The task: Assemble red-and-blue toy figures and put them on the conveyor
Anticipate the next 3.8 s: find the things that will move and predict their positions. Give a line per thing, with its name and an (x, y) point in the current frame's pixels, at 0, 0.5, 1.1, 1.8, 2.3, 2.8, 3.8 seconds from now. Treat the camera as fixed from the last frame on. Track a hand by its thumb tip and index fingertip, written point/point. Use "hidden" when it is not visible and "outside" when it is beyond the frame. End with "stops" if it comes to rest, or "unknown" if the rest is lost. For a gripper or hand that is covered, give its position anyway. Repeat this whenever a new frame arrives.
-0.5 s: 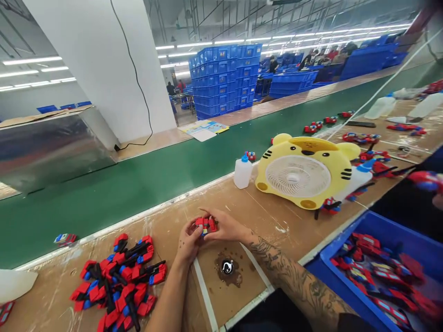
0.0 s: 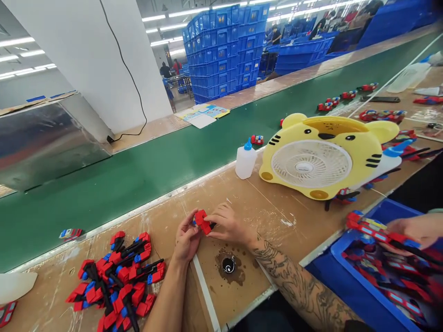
red-and-blue toy robot figure: (202, 221) (205, 221) (207, 219) (257, 207) (335, 237) outside outside
red-and-blue toy robot figure: hidden hidden hidden hidden hidden (392, 230) (365, 215)
left hand: (199, 228)/(195, 210) (207, 225)/(197, 208) (206, 224)/(197, 208) (203, 222)/(200, 211) (204, 224)/(201, 213) (237, 214)/(231, 204) (348, 230)/(343, 217)
right hand: (207, 235)/(204, 221) (208, 233)/(203, 207) (208, 231)/(205, 209) (245, 222)/(257, 194) (319, 250)/(342, 219) outside (439, 255)/outside

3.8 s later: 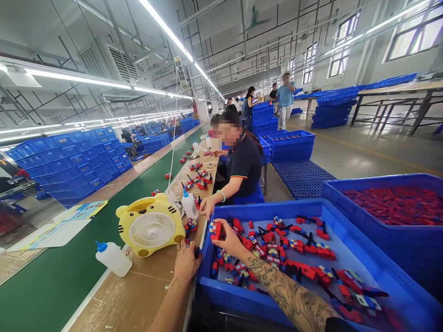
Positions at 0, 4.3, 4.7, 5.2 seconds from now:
red-and-blue toy robot figure: (217, 231) (192, 243) (187, 246) (174, 250)
red-and-blue toy robot figure: (188, 244) outside outside outside
left hand: (198, 255)/(195, 247) outside unknown
right hand: (214, 241)/(215, 222) (203, 245)/(201, 235) (196, 253)/(193, 245) (178, 283)/(178, 283)

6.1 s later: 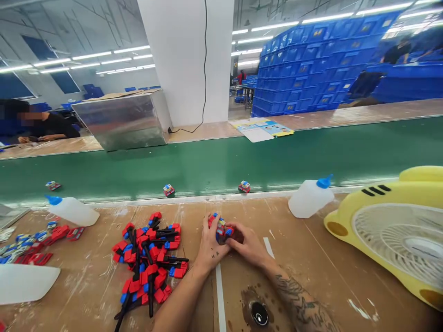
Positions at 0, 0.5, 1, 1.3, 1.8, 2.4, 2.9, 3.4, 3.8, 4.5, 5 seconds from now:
red-and-blue toy robot figure: (220, 228) (223, 229) (226, 237) (225, 233) (222, 234) (220, 231) (223, 233) (223, 234) (221, 235) (230, 245) (233, 245)
red toy arm with black gun: (233, 233) (239, 237) (237, 233) (238, 236) (235, 236) (233, 231) (232, 234) (232, 236) (232, 238) (240, 231) (243, 232)
red-and-blue toy torso: (244, 187) (244, 187) (244, 187) (244, 187) (244, 187) (244, 187) (244, 182) hidden hidden (233, 209) (233, 209)
red-and-blue toy torso: (168, 190) (168, 190) (168, 190) (168, 190) (168, 190) (168, 190) (168, 190) (203, 191) (219, 208) (223, 206) (223, 206)
left hand: (228, 241)/(221, 216) (229, 233)/(222, 226) (232, 243)/(225, 228) (228, 243)/(222, 217) (226, 240)/(219, 216) (228, 232)/(221, 221) (231, 240)/(227, 226) (231, 242)/(227, 228) (229, 243)/(225, 230) (236, 249)/(238, 240) (236, 249)/(240, 237)
right hand: (227, 241)/(224, 227) (240, 237)/(232, 226) (237, 238)/(229, 230) (237, 247)/(231, 230) (235, 242)/(228, 226) (243, 213)/(241, 201) (245, 183)/(243, 182) (201, 192)/(203, 186) (228, 204)/(227, 192) (237, 242)/(236, 238) (238, 239)/(239, 238)

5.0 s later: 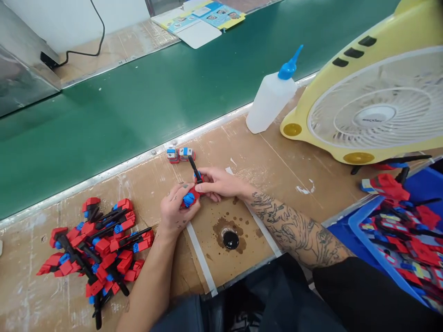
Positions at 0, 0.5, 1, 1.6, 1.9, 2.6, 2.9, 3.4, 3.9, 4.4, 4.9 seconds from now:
red-and-blue toy robot figure: (190, 197) (171, 196) (177, 201) (167, 224) (171, 215) (179, 206) (183, 204) (202, 221) (203, 221) (204, 216) (200, 234)
red toy arm with black gun: (198, 178) (220, 154) (212, 163) (255, 191) (267, 235) (241, 253) (236, 254) (239, 227) (232, 231) (232, 234) (223, 248)
left hand: (196, 198)/(196, 186) (180, 193)/(172, 182) (182, 212)/(180, 190) (155, 232)/(171, 207) (170, 220)/(182, 199) (190, 209)/(191, 192) (195, 214)/(194, 192) (216, 237)/(216, 211) (215, 234)/(215, 211) (206, 229)/(208, 203) (195, 235)/(216, 204)
right hand: (194, 189)/(196, 186) (213, 164)/(212, 155) (207, 173)/(201, 152) (258, 195)/(251, 172) (273, 239)/(259, 215) (243, 264)/(231, 239) (243, 265)/(227, 247) (242, 241)/(240, 209) (233, 247)/(229, 213) (233, 255)/(229, 213) (232, 254)/(213, 244)

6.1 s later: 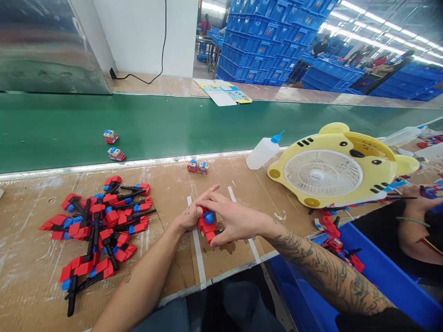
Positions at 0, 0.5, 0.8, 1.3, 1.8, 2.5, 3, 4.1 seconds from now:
red-and-blue toy robot figure: (208, 224) (209, 220) (205, 218) (226, 141) (203, 137) (271, 130) stops
red-and-blue toy torso: (116, 155) (116, 155) (116, 155) (116, 155) (116, 155) (116, 155) (152, 143) (393, 234)
left hand: (199, 211)/(219, 187) (188, 188)/(213, 181) (185, 185)/(209, 180) (189, 182)/(203, 177) (203, 190)/(210, 187) (209, 194)/(212, 191) (147, 187)/(155, 178) unknown
right hand: (212, 244)/(194, 210) (213, 234)/(196, 209) (210, 228)/(189, 205) (220, 156)/(218, 129) (201, 147)/(200, 127) (216, 133)/(211, 124) (158, 154)/(153, 149) (265, 223)/(254, 202)

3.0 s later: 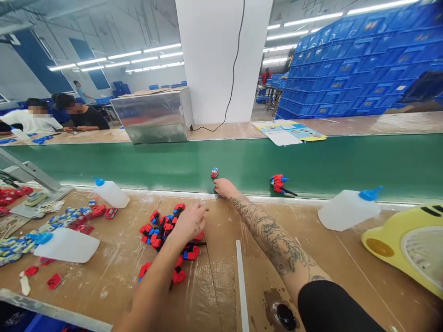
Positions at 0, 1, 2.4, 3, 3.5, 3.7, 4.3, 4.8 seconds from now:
red-and-blue toy torso: (217, 191) outside outside (287, 257) (231, 180) (233, 181) (240, 183) (240, 183)
red-and-blue toy torso: (215, 172) (215, 172) (215, 172) (215, 172) (215, 172) (226, 178) (277, 203) (285, 246)
red toy arm with black gun: hidden hidden (311, 315) (272, 245) (232, 171) (236, 172) (242, 179) (242, 179)
right hand: (216, 189)/(212, 184) (353, 325)/(331, 281) outside/(314, 299) (269, 265)/(266, 243) (271, 181)/(267, 178) (264, 175)/(256, 170) (282, 195)/(277, 195) (308, 270)/(298, 246)

